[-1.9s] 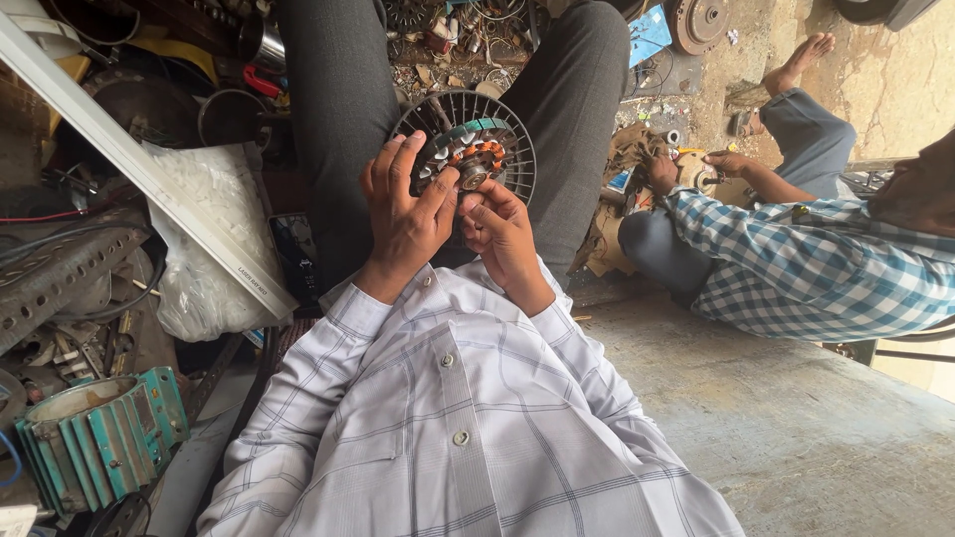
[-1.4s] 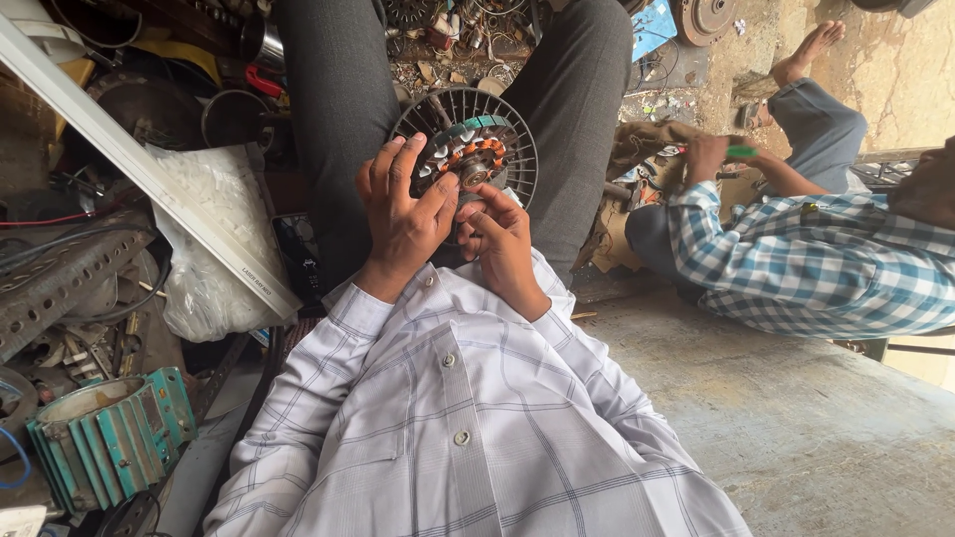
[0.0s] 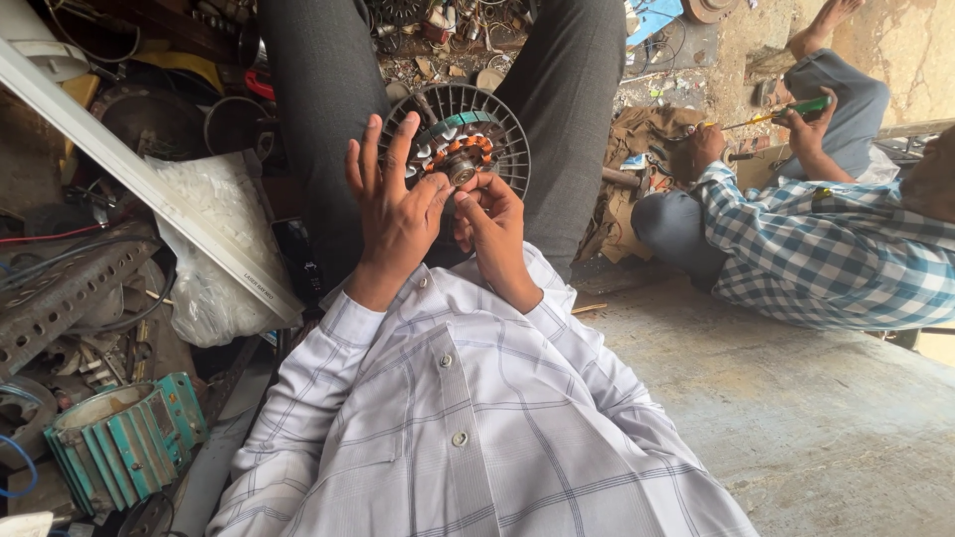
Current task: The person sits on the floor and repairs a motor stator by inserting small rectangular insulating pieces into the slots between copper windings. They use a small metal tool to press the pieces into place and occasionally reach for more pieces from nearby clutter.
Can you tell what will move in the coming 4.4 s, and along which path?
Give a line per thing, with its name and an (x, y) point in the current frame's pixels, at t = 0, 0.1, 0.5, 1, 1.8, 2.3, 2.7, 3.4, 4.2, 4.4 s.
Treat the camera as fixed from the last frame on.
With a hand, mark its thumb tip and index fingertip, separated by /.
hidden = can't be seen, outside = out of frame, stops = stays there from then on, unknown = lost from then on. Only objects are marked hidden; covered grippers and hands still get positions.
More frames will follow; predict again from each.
motor stator with copper windings: (452, 151) (454, 152) (452, 156) (452, 156) (452, 156) (463, 144) (456, 168) (460, 180) (451, 157) (451, 157)
small white insulating piece: (455, 186) (459, 190) (478, 244) (476, 243) (468, 251) (492, 182) (464, 189) (481, 196) hidden hidden
small white insulating piece: hidden hidden hidden hidden hidden hidden hidden hidden (514, 199) (502, 234)
left hand: (450, 187)/(442, 190) (456, 197)/(448, 200) (473, 254)/(475, 249) (477, 251)/(472, 253) (457, 259)/(455, 258) (464, 151)/(465, 116) (442, 187)/(439, 154) (491, 216)/(434, 159) (439, 220)/(418, 207) (470, 232)/(479, 240)
right hand: (462, 193)/(464, 190) (467, 199)/(469, 193) (476, 241)/(468, 235) (483, 247)/(485, 235) (470, 256)/(466, 258) (487, 195)/(504, 179) (456, 201)/(473, 174) (490, 199)/(507, 173) (529, 202)/(529, 196) (517, 225)/(516, 227)

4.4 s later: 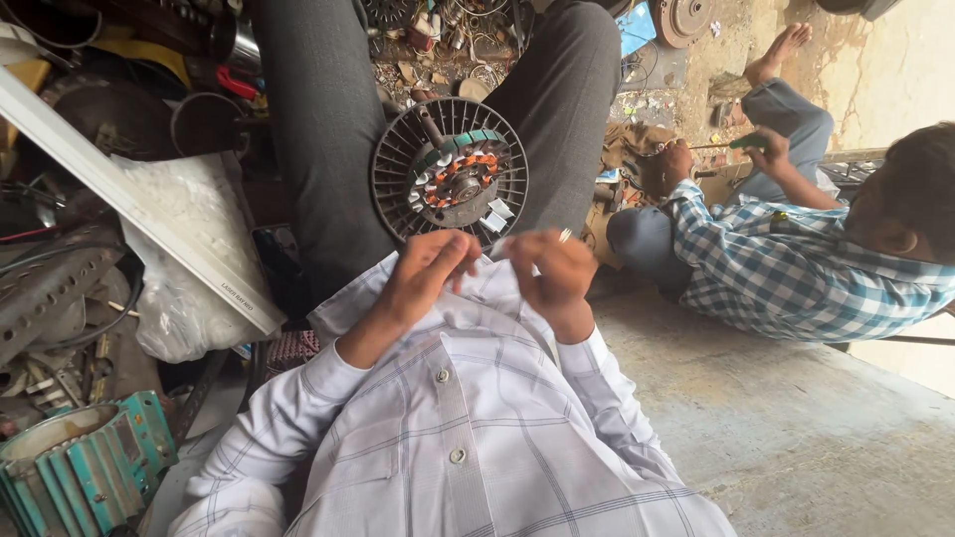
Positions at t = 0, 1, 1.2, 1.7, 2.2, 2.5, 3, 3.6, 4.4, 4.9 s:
motor stator with copper windings: (455, 172) (455, 172) (455, 172) (455, 172) (466, 167) (467, 182) (468, 187) (479, 209) (456, 195) (446, 198)
small white insulating piece: (498, 248) (462, 259) (469, 269) (464, 261) (483, 198) (481, 197) (479, 199) (499, 223) hidden hidden
left hand: (465, 245)/(472, 252) (463, 267)/(458, 266) (464, 265)/(457, 264) (461, 264)/(456, 265) (459, 194)/(453, 176) (451, 175)/(456, 138) (476, 200)/(456, 154) (503, 248)/(470, 182) (442, 214)/(395, 181) (437, 208)/(406, 182)
right hand: (513, 238)/(513, 241) (476, 259)/(472, 264) (475, 263)/(474, 267) (471, 256)/(470, 260) (479, 211)/(496, 199) (475, 199)/(493, 193) (483, 204)/(491, 186) (511, 245)/(526, 215) (538, 147)/(544, 129) outside

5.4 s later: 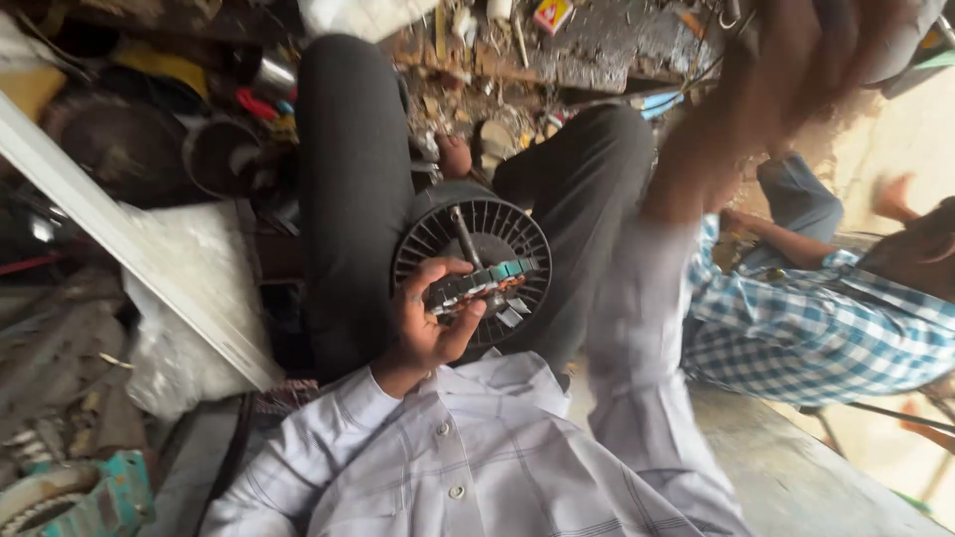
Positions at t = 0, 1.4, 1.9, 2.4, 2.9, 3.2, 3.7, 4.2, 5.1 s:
motor stator with copper windings: (477, 286) (484, 283) (480, 285) (474, 275) (477, 260) (480, 270) (476, 273) (476, 273) (484, 282)
small blue-handled screwdriver: hidden (611, 304) (601, 275) (626, 329) (548, 318) (540, 307) stops
small white insulating piece: hidden hidden hidden hidden (512, 293) (511, 285) (500, 316) (476, 328) (495, 291)
left hand: (478, 306)/(442, 265) (484, 297)/(455, 266) (479, 295)/(453, 269) (484, 290)/(455, 254) (476, 268)/(441, 222) (467, 298)/(441, 274) (493, 332)/(491, 325) (473, 336)/(466, 340) (482, 301)/(476, 241)

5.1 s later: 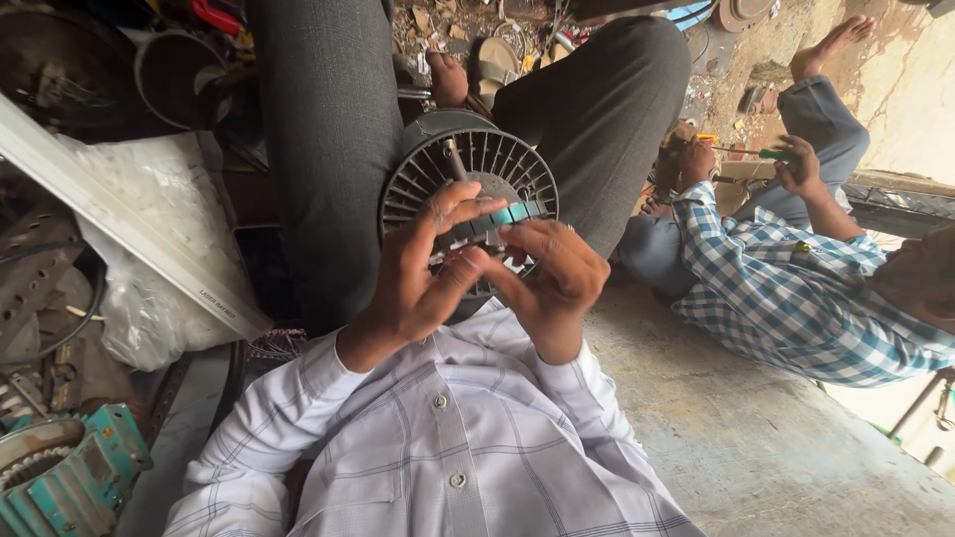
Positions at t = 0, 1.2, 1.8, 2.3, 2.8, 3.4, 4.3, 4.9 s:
small white insulating piece: hidden hidden (495, 292) (477, 299) (497, 248) (495, 236) hidden hidden
left hand: (480, 251)/(473, 183) (466, 276)/(422, 210) (490, 302)/(486, 299) (468, 308)/(467, 307) (456, 248)/(458, 227) (485, 249)/(479, 187) (472, 273)/(401, 228) (467, 299)/(476, 300)
right hand: (481, 251)/(505, 233) (532, 273)/(535, 264) (500, 295)/(504, 288) (483, 298)/(484, 305) (488, 262)/(512, 244) (488, 245)/(508, 231) (521, 274)/(527, 258) (494, 322)/(496, 319)

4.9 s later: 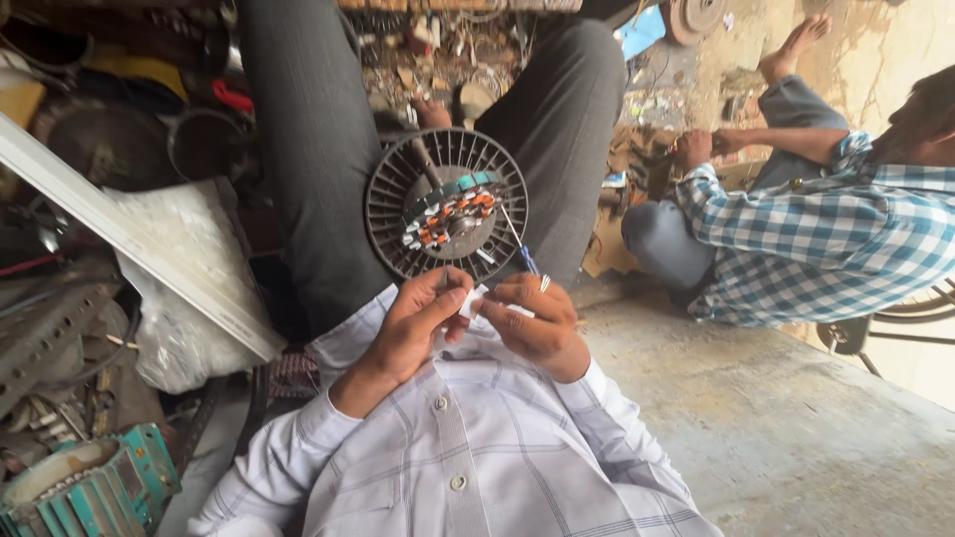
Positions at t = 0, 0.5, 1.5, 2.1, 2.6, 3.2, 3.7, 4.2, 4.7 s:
small white insulating piece: (473, 303) (478, 286) (471, 214) (469, 210) hidden hidden hidden hidden hidden
small white insulating piece: hidden hidden hidden hidden hidden (480, 248) (479, 284) (476, 276) (462, 278)
left hand: (460, 294)/(470, 295) (467, 295)/(464, 289) (431, 223)/(426, 192) (469, 217)/(444, 157) (436, 213)/(394, 165) (441, 201)/(383, 151) (471, 275)/(477, 276) (468, 283)/(465, 280) (455, 289)/(452, 293)
right hand: (484, 307)/(482, 299) (480, 294)/(483, 293) (467, 227)/(481, 219) (474, 212)/(479, 197) (500, 269)/(508, 251) (490, 253)/(488, 246) (492, 296)/(490, 287) (480, 279)/(478, 280) (468, 282)/(466, 288)

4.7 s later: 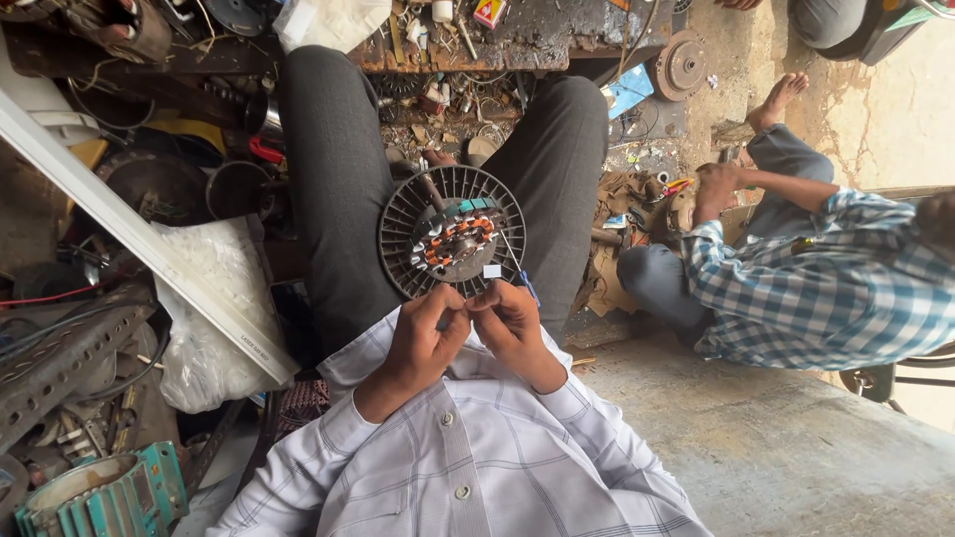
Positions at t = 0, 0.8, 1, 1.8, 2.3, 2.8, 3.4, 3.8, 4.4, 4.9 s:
motor stator with copper windings: (454, 234) (456, 226) (458, 227) (449, 253) (463, 237) stops
blue metal cabinet door: hidden hidden hidden outside (665, 14) outside stops
left hand: (459, 313)/(456, 316) (444, 229)/(449, 198) (458, 240)/(446, 201) (434, 274)/(408, 244) (390, 231)/(354, 188) (498, 173)/(484, 167) (491, 191)/(479, 184) (485, 178)/(470, 174) (489, 178)/(475, 173) (459, 44)/(484, 76)
right hand: (471, 306)/(470, 311) (457, 242)/(473, 232) (469, 249)/(473, 231) outside (721, 107)/(718, 91) outside (782, 64)/(766, 64) (784, 65)/(776, 54) outside (549, 58)/(563, 72)

